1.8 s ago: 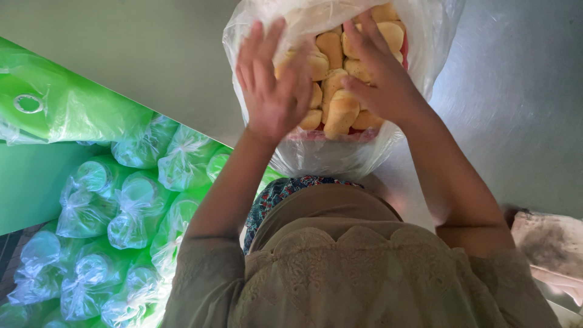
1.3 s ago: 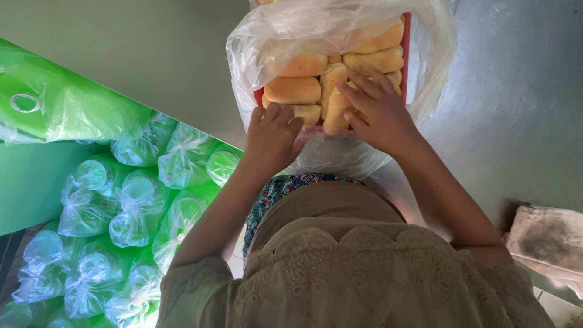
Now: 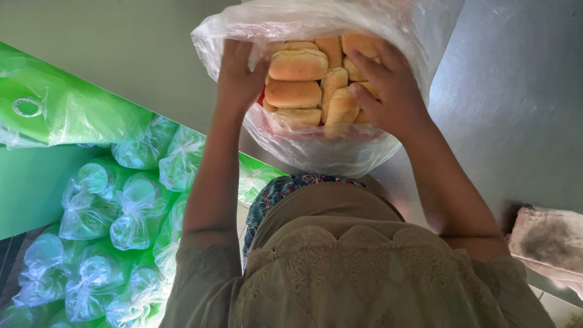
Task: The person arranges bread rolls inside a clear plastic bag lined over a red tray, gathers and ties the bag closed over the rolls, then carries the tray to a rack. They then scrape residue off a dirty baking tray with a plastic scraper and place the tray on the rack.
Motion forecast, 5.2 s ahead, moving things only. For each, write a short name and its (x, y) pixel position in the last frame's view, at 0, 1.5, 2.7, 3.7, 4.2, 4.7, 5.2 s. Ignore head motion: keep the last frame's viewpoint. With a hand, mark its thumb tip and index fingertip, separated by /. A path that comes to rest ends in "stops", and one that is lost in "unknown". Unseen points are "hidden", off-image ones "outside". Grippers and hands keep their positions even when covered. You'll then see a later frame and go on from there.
clear plastic bag: (328, 59) (331, 59) (337, 46) (374, 76) (363, 83) (341, 92) (340, 116)
left hand: (265, 60)/(257, 32) (280, 68)/(271, 60) (297, 62)/(296, 19) (260, 100)/(254, 89) (246, 129)/(244, 123) (264, 157)/(267, 145) (229, 172)/(233, 163)
right hand: (355, 91)/(352, 53) (340, 83)/(348, 82) (393, 69)/(403, 35) (505, 90)/(549, 61) (490, 128)/(481, 100) (467, 161)/(455, 143) (462, 180)/(454, 175)

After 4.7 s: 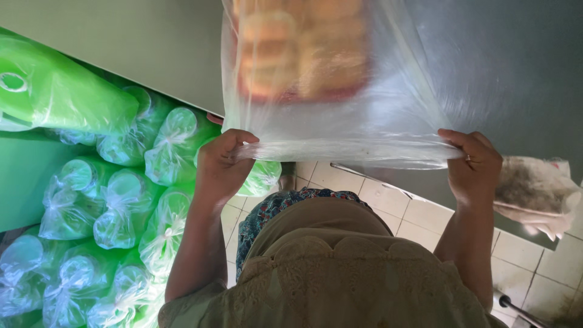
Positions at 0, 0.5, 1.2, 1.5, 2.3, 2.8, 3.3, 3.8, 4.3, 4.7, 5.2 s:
clear plastic bag: (328, 82) (328, 110) (322, 101) (322, 101) (311, 78) (317, 91) (310, 82) (313, 60) (322, 69) (330, 73) (325, 62)
left hand: (251, 155)/(254, 143) (216, 175)/(219, 165) (217, 128)/(170, 98) (278, 92)/(215, 70) (256, 121)/(235, 117) (272, 164)/(276, 166) (224, 144)/(226, 124) (313, 125)/(321, 115) (310, 149)/(310, 147) (314, 155)/(315, 150) (314, 141)/(317, 141)
right hand: (457, 154)/(444, 136) (453, 176)/(445, 172) (448, 125)/(465, 104) (363, 71)/(422, 42) (367, 123)/(369, 121) (310, 168)/(317, 123) (316, 117)/(299, 87) (310, 129)/(311, 124) (330, 156)/(323, 147) (410, 155)/(402, 145) (329, 173)/(324, 131)

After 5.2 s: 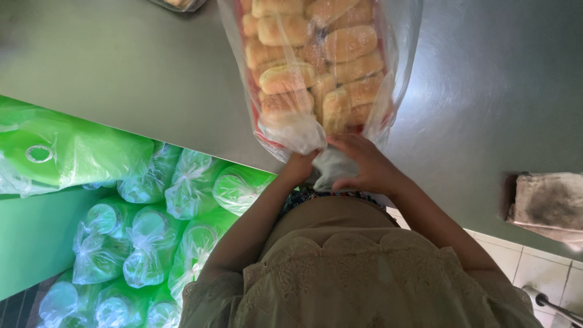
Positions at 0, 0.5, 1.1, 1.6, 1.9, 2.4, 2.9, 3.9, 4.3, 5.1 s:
clear plastic bag: (323, 77) (320, 70) (317, 69) (314, 69) stops
left hand: (321, 150)/(323, 149) (323, 163)/(323, 159) (317, 169)/(321, 158) (316, 150)/(320, 156) (315, 151)/(318, 145) (316, 155)/(319, 137) (331, 171)/(334, 142) (315, 139)/(323, 131) (323, 150)/(327, 144) (333, 162)/(331, 142)
right hand: (338, 184)/(330, 142) (347, 155)/(340, 153) (341, 180)/(341, 160) (336, 168)/(328, 155) (327, 160)/(316, 146) (329, 167)/(325, 148) (339, 143)/(331, 135) (317, 176)/(316, 127) (337, 145)/(330, 139) (338, 166)/(329, 151)

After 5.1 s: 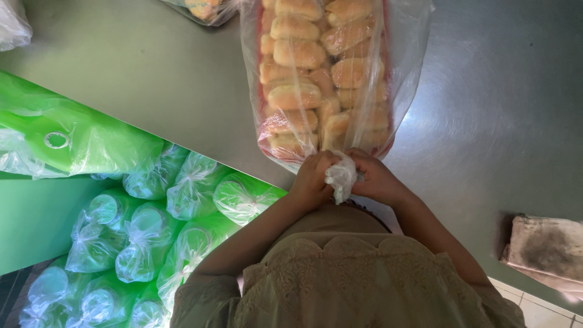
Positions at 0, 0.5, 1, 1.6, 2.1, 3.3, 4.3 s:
red tray of bread rolls: (324, 75) (324, 75) (324, 75) (324, 75) (324, 75) (324, 75) (285, 95)
clear plastic bag: (331, 84) (330, 83) (329, 87) (328, 89) (328, 92) (330, 91) (285, 100)
left hand: (338, 179)/(339, 161) (335, 160)/(335, 152) (329, 158)/(330, 152) (292, 170)/(293, 152) (284, 173)/(285, 168) (319, 177)/(322, 170) (237, 172)/(208, 159)
right hand: (342, 185)/(336, 168) (345, 172)/(347, 145) (344, 178)/(337, 176) (365, 182)/(362, 183) (367, 180)/(367, 179) (337, 180)/(340, 174) (368, 62)/(382, 38)

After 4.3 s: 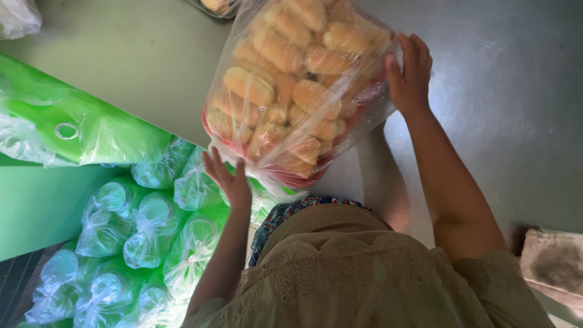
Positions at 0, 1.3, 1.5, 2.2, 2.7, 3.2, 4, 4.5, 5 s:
red tray of bread rolls: (296, 87) (240, 91) (224, 92) (156, 68) (151, 60) (151, 60) hidden hidden hidden
clear plastic bag: (296, 91) (236, 97) (220, 96) (151, 68) (145, 58) (145, 58) hidden hidden hidden
left hand: (244, 162)/(215, 148) (203, 154)/(182, 155) (196, 158)/(182, 151) (193, 147)/(168, 147) (309, 145)/(318, 128) (402, 200)/(409, 218) outside outside/(580, 266) (560, 196)/(566, 185)
right hand: (384, 54)/(400, 28) (331, 124)/(331, 104) (306, 139)/(303, 116) (232, 133)/(226, 112) (282, 169)/(275, 150) (458, 210)/(475, 193) outside/(520, 285) outside (544, 262)/(536, 271)

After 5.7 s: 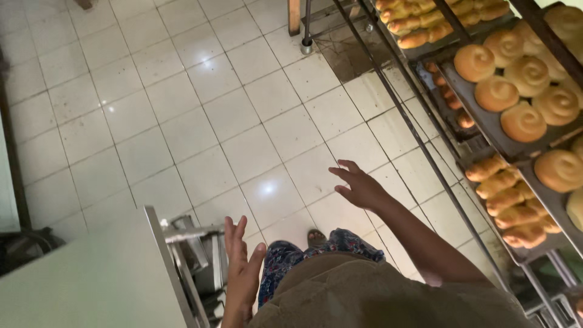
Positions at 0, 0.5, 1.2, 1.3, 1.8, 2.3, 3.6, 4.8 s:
left hand: (262, 244)/(244, 216) (227, 107)/(224, 89) outside outside outside outside outside outside
right hand: (338, 190)/(332, 171) (305, 88)/(301, 73) outside outside outside outside outside outside

